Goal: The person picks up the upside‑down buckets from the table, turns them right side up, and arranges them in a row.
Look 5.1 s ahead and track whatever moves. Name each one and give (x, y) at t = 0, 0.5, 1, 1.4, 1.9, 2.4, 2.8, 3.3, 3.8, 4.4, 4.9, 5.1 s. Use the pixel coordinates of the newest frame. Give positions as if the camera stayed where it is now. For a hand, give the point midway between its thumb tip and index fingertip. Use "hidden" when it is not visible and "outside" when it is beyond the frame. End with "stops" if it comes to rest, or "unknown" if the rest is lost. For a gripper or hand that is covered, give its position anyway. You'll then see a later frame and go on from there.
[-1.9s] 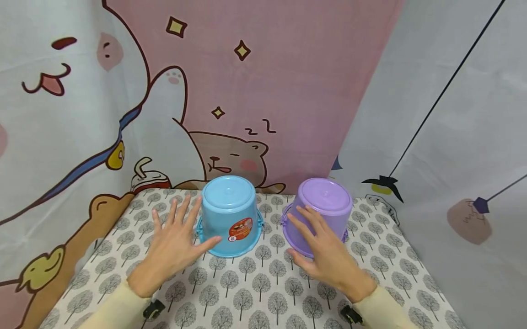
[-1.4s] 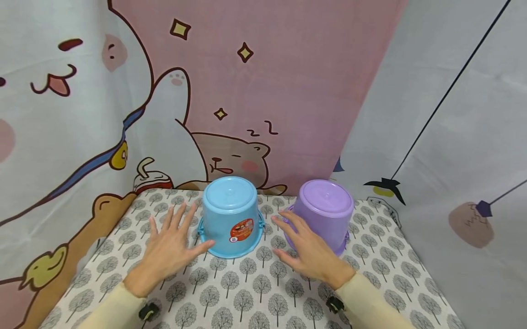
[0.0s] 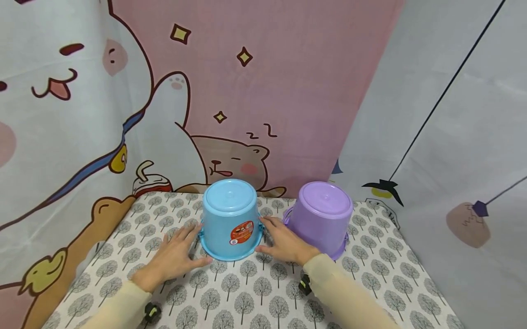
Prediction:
light blue plastic bucket: (231, 220) (231, 219) (231, 221) (232, 222) (233, 219) (231, 212) (230, 210) (232, 204) (232, 199) (235, 199) (237, 202) (237, 203)
left hand: (212, 242) (214, 244) (214, 243) (214, 245) (213, 243) (211, 241) (210, 240) (210, 236) (205, 230) (201, 225) (202, 219) (202, 217)
right hand: (263, 233) (262, 236) (260, 237) (261, 240) (262, 239) (264, 232) (265, 227) (268, 224) (271, 222) (275, 220) (277, 218) (278, 217)

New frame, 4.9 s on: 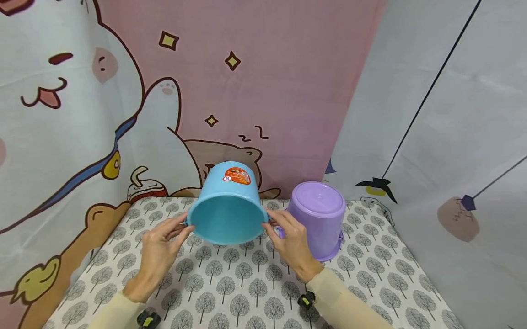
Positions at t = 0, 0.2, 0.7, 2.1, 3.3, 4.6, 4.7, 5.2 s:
light blue plastic bucket: (228, 204) (228, 205) (227, 210) (221, 220) (211, 215) stops
left hand: (195, 222) (195, 220) (193, 218) (188, 208) (185, 201) (197, 203) (200, 204) (215, 216)
right hand: (270, 218) (270, 217) (270, 217) (259, 210) (247, 204) (259, 212) (261, 214) (273, 227)

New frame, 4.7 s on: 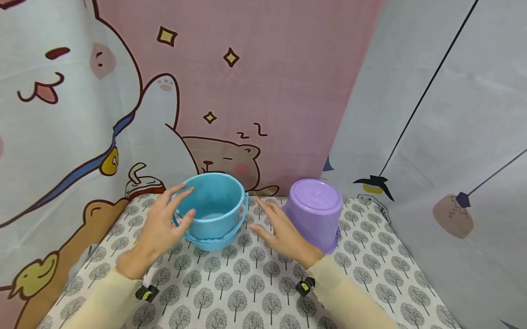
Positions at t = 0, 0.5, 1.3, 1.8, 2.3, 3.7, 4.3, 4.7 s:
left hand: (198, 201) (213, 212) (253, 240) (276, 247) (289, 241) (294, 231) stops
right hand: (259, 212) (271, 224) (300, 239) (316, 248) (333, 247) (338, 235) stops

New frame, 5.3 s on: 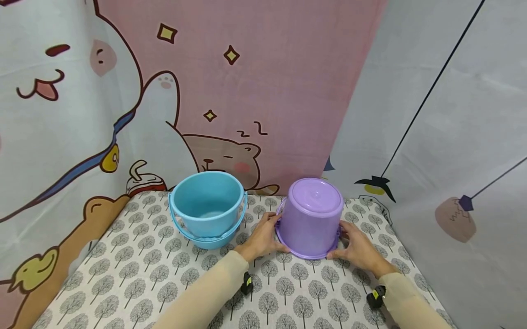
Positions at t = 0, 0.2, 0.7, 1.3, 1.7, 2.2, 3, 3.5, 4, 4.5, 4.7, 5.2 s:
purple plastic bucket: (310, 218) (311, 218) (309, 216) (312, 209) (313, 203) (317, 198) (319, 190) (320, 194) (318, 201) (313, 206) (312, 208) (309, 211)
left hand: (291, 232) (292, 232) (290, 231) (292, 226) (293, 222) (295, 219) (292, 217) (290, 216) (287, 215) (282, 214) (280, 214) (276, 213)
right hand: (337, 238) (338, 237) (342, 234) (348, 228) (352, 223) (362, 224) (367, 223) (369, 223) (367, 222) (362, 222) (362, 223) (357, 223)

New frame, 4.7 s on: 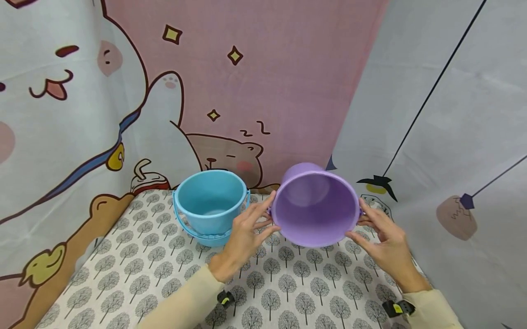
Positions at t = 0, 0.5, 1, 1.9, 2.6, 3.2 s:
purple plastic bucket: (314, 205) (311, 208) (308, 204) (304, 206) (301, 211) (299, 217)
left hand: (283, 211) (279, 210) (277, 206) (274, 201) stops
right hand: (363, 220) (358, 221) (355, 214) (349, 209) (344, 206) (340, 208)

